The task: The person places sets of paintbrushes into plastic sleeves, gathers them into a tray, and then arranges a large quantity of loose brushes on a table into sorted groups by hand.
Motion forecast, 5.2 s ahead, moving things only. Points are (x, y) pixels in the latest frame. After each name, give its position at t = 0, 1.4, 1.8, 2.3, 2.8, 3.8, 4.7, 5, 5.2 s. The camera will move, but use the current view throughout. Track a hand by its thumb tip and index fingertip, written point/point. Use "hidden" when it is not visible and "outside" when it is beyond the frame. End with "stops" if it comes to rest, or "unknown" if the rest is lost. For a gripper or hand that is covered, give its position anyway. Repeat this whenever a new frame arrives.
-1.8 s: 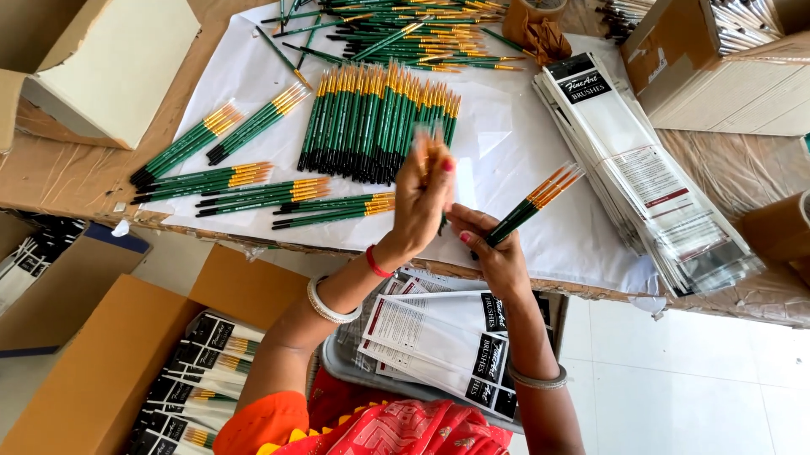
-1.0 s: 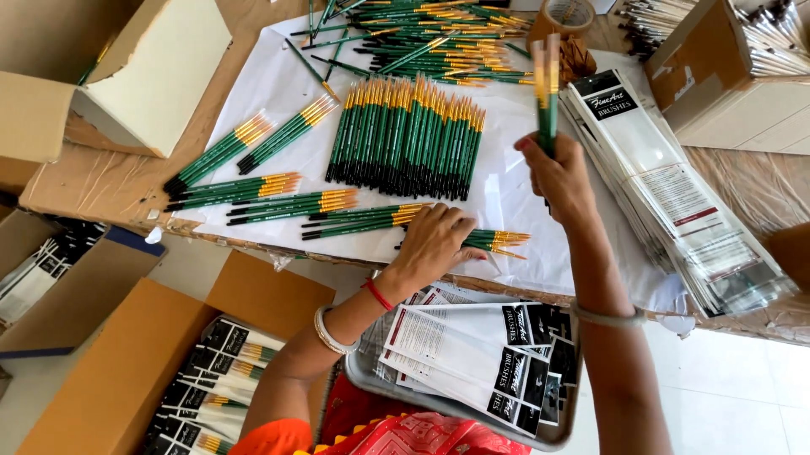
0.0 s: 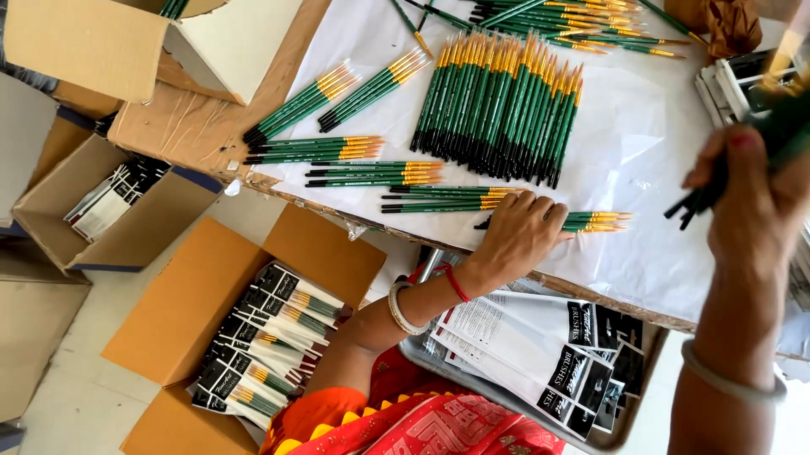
bunch of green paintbrushes: (753, 139) (695, 241) (690, 249) (673, 236) (693, 242) (702, 239) (688, 233) (680, 240) (686, 246)
set of green paintbrushes: (557, 222) (538, 223) stops
left hand: (572, 239)/(554, 215) (432, 216)/(430, 209) (426, 206)/(422, 199) (691, 55)/(710, 13) (697, 214)/(695, 202) (507, 187)/(511, 181) (709, 247)/(723, 211) (705, 230)/(716, 216) (701, 230)/(716, 217)
right hand: (742, 133)/(754, 115) (618, 268)/(613, 256) (615, 271)/(609, 261) (611, 263)/(605, 250) (607, 264)/(605, 248) (616, 264)/(620, 241) (603, 255)/(600, 238) (595, 258)/(589, 248) (595, 259)/(590, 248)

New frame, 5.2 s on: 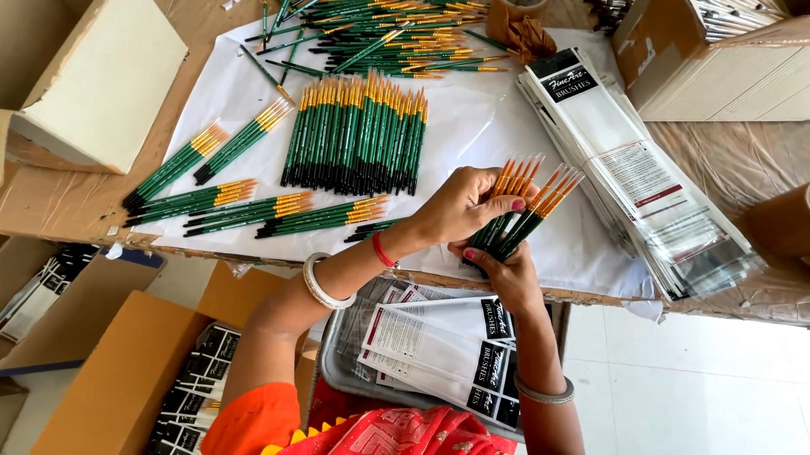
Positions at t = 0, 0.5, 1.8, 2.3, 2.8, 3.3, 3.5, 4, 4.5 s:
bunch of green paintbrushes: (525, 221) (526, 220) (566, 166) (438, 126) (436, 127) (436, 104) (540, 115) (531, 234) (530, 220)
set of green paintbrushes: hidden hidden (496, 237) (486, 246) (490, 246) (485, 243) (495, 233) (522, 253) (522, 253)
left hand: (520, 204)/(533, 191) (514, 206)/(524, 195) (520, 257)/(497, 229) (509, 255)/(500, 251) (505, 255)/(504, 250) (498, 247)/(501, 239) (499, 233)/(502, 224) (514, 198)/(541, 186) (555, 213)/(561, 202)
right hand: (468, 251)/(462, 242) (465, 252)/(461, 245) (542, 188)/(535, 189) (420, 133)/(448, 146) (420, 136)/(444, 145) (429, 113)/(442, 130) (515, 141)/(507, 139) (504, 262)/(493, 256) (497, 266)/(490, 256)

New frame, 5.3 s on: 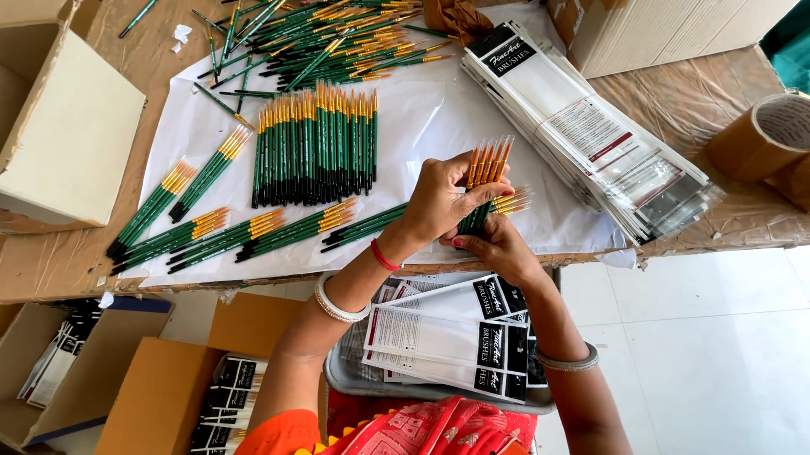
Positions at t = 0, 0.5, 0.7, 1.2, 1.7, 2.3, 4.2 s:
bunch of green paintbrushes: (481, 192) (472, 199) (424, 212) (457, 230) (452, 232) (623, 218) hidden
left hand: (503, 188)/(502, 170) (496, 187)/(495, 196) (427, 162)/(425, 200) (462, 193)/(462, 218) (461, 217)/(474, 211) (496, 366)/(506, 365) outside
right hand: (456, 240)/(447, 236) (453, 245)/(447, 235) (457, 293)/(483, 225) (459, 282)/(447, 279) (456, 292)/(445, 277) (638, 194)/(617, 221) unknown

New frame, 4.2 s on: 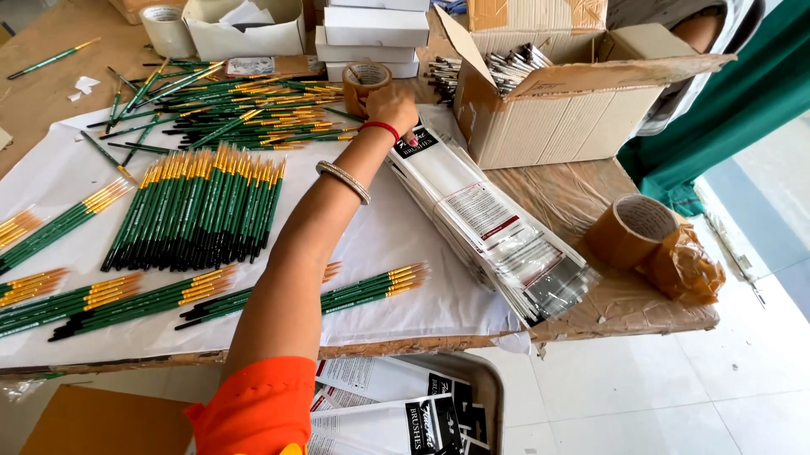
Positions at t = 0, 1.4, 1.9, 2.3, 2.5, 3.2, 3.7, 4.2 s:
bunch of green paintbrushes: hidden outside outside outside outside (394, 440) outside outside
handful of printed plastic sleeves: (475, 209) outside outside (520, 392) outside (310, 437) (309, 446) (327, 441)
left hand: (409, 108)/(406, 100) outside unknown

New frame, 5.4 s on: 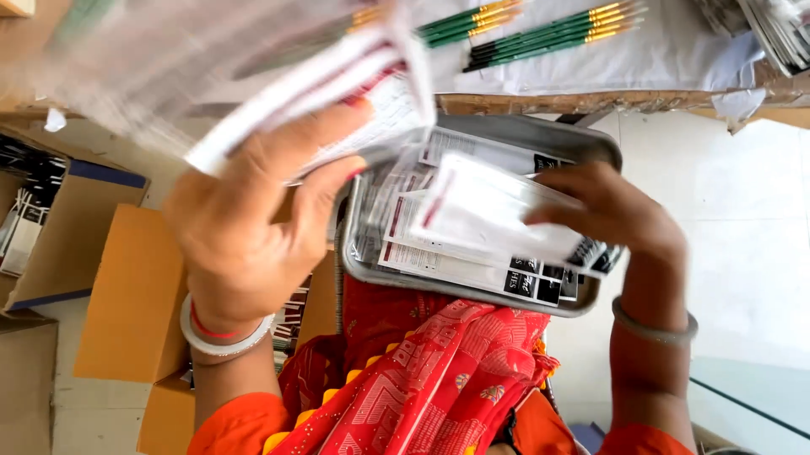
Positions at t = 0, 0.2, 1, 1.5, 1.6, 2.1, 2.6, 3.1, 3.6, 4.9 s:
set of green paintbrushes: (554, 35) (554, 35) (554, 35) (554, 35) (554, 35) (575, 37) (803, 10) (733, 91) hidden hidden
handful of printed plastic sleeves: (278, 88) (470, 173) (501, 246) (488, 245) (475, 247) (452, 224) (471, 224) (531, 192) (543, 132) (454, 215)
printed plastic brush sleeve: (513, 217) (510, 254) hidden hidden hidden hidden hidden hidden hidden hidden
left hand: (376, 179)/(392, 148) (477, 239)/(502, 196) (499, 245)/(511, 192) (484, 274)/(491, 259) (471, 269)/(468, 253) (439, 232)/(440, 219) (466, 226)/(468, 209) (519, 197)/(546, 170) (516, 184)/(514, 172) (463, 259)/(478, 232)
right hand: (539, 227)/(535, 199) (522, 205)/(520, 156) (541, 181)/(528, 203) (528, 211)/(520, 220) (504, 240)/(491, 223) (555, 67)/(563, 21) (696, 8)/(682, 36) (642, 87)/(620, 135) (588, 193)/(614, 142) (499, 173)/(498, 196)

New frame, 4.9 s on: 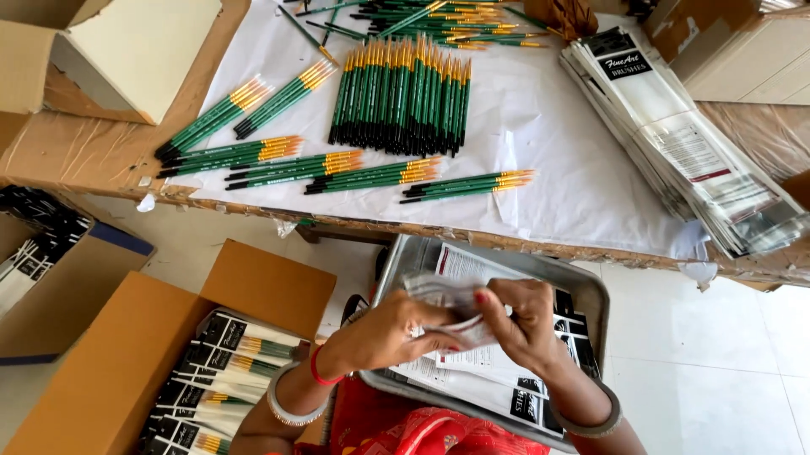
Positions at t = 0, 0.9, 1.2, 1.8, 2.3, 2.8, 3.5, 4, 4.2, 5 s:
set of green paintbrushes: (466, 186) (656, 190) (713, 239) (573, 299) hidden hidden hidden hidden hidden hidden
set of green paintbrushes: (373, 177) (373, 177) (373, 177) (373, 177) (373, 177) (373, 177) (373, 177) (373, 177) (368, 178) (559, 148)
handful of printed plastic sleeves: (453, 310) (454, 285) (503, 263) (528, 271) (515, 277) (439, 277) (513, 338) (497, 371) (476, 357) (444, 321)
printed plastic brush sleeve: hidden hidden hidden hidden (524, 298) (509, 319) (520, 393) hidden hidden hidden
left hand: (458, 351)/(473, 328) (457, 329)/(467, 306) (484, 288)/(511, 258) (525, 314)/(522, 291) (513, 309)/(493, 300) (443, 314)/(475, 290) (528, 384)/(529, 348) (485, 401)/(505, 367) (465, 396)/(484, 365) (453, 361)/(460, 334)
right hand: (493, 279)/(491, 299) (657, 170)/(640, 208) (723, 220)/(653, 267) (652, 269)/(613, 238) (571, 309)/(580, 276) (529, 350)/(525, 323) (561, 311)/(548, 337) (432, 190)/(424, 171) (389, 186)/(380, 160) (503, 149)/(506, 167)

